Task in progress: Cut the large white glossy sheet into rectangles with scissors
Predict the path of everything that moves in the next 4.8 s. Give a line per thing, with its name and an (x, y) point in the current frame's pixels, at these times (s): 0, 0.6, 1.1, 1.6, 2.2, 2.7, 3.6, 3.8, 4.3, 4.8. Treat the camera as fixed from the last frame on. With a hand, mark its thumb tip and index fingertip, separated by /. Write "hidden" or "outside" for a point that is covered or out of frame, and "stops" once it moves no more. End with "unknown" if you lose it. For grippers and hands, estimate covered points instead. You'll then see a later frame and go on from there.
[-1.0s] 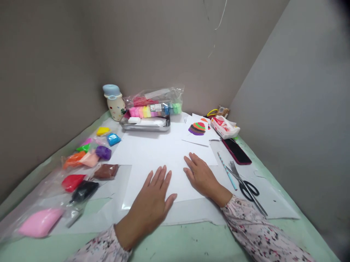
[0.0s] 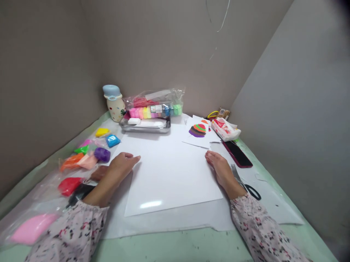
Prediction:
large white glossy sheet: (172, 176) (170, 177) (171, 179) (170, 179) (171, 179) (168, 175) (163, 175) (167, 174) (173, 177) (171, 179)
left hand: (141, 158)/(135, 159) (141, 156)/(134, 151) (140, 156)/(138, 149) (138, 155)/(134, 150) (142, 155)/(138, 153) (136, 151)/(132, 150) unknown

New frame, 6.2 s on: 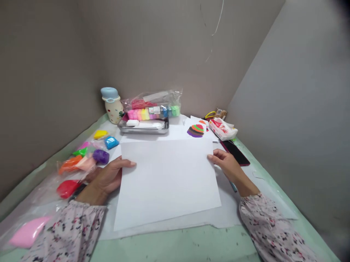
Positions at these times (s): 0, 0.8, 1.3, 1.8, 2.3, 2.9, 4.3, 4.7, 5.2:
large white glossy sheet: (167, 180) (163, 167) stops
black-handled scissors: (245, 186) (245, 186) (245, 186) (243, 184) (243, 187) (240, 181) (200, 172) (198, 176) (204, 180)
metal fork: (240, 182) (240, 182) (240, 182) (244, 185) (244, 178) (221, 158) stops
left hand: (138, 166)/(137, 157) (139, 152)/(128, 141) (173, 195)/(171, 174) (158, 188)/(159, 173) (187, 178)/(186, 164) (187, 178)/(186, 164) (204, 181)/(202, 192) (203, 182)/(196, 194) (208, 191)/(205, 201)
right hand: (208, 156)/(211, 159) (198, 166)/(205, 170) (192, 213)/(184, 192) (239, 191)/(238, 185) (254, 189)/(247, 183) (237, 175)/(233, 172) (209, 193)/(207, 176) (220, 174)/(215, 176) (209, 184)/(193, 187)

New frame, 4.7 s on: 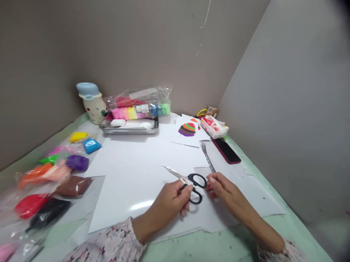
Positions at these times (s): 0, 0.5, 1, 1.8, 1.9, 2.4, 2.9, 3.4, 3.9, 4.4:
black-handled scissors: (189, 183) (194, 188) (222, 182) (217, 186) (216, 187) (212, 190) (211, 192) (210, 189) stops
left hand: (194, 186)/(187, 201) (200, 196)/(197, 206) (190, 195)/(193, 192) (179, 183)/(173, 167) (179, 183)/(173, 167) (179, 184)/(173, 167) (177, 181)/(171, 164) (182, 188)/(183, 172) (185, 190)/(184, 172) (185, 190)/(184, 172)
right hand: (212, 176)/(207, 177) (201, 189)/(184, 192) (215, 178)/(218, 195) (217, 186)/(220, 196) (216, 187)/(220, 196) (214, 192)/(215, 198) (218, 208)/(213, 198) (222, 202)/(211, 191) stops

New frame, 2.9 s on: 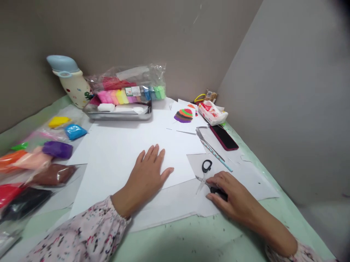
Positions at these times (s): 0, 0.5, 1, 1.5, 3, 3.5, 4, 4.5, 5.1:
black-handled scissors: (205, 179) (204, 176) (202, 177) (202, 176) (203, 179) (203, 181) (201, 182) (199, 183) (195, 183)
left hand: (170, 168)/(164, 152) (176, 175)/(177, 159) (178, 177)/(178, 159) stops
right hand: (212, 194)/(207, 184) (216, 188)/(206, 178) (215, 190)/(206, 178) (216, 189)/(204, 177) (217, 194)/(204, 181) (216, 196)/(204, 183) (213, 198)/(202, 184) (211, 200)/(201, 186) (207, 201)/(198, 186)

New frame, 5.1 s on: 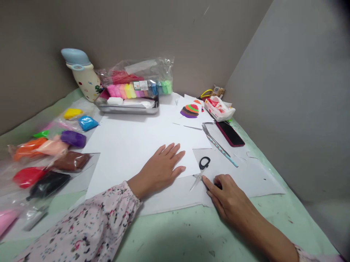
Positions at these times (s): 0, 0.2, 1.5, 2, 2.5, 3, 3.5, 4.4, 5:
black-handled scissors: (201, 175) (202, 177) (198, 174) (197, 174) (197, 175) (196, 175) (196, 176) (194, 176) (192, 177)
right hand: (213, 192)/(203, 178) (212, 193)/(203, 179) (203, 189)/(200, 168) (206, 187)/(200, 179) (206, 189)/(198, 177) (206, 189)/(198, 177) (204, 190)/(196, 179) (203, 190)/(196, 174) (202, 190)/(194, 179)

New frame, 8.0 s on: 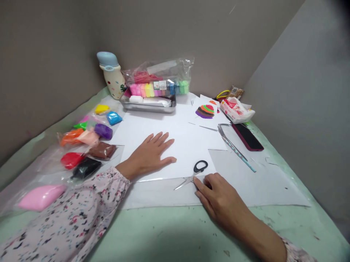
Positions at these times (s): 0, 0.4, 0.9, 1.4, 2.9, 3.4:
black-handled scissors: (194, 177) (194, 177) (193, 178) (192, 178) (185, 178) (182, 178)
right hand: (199, 191)/(193, 179) (199, 193)/(193, 180) (198, 194)/(192, 181) (196, 193)/(190, 181) (190, 194)/(185, 180) (188, 194)/(182, 181)

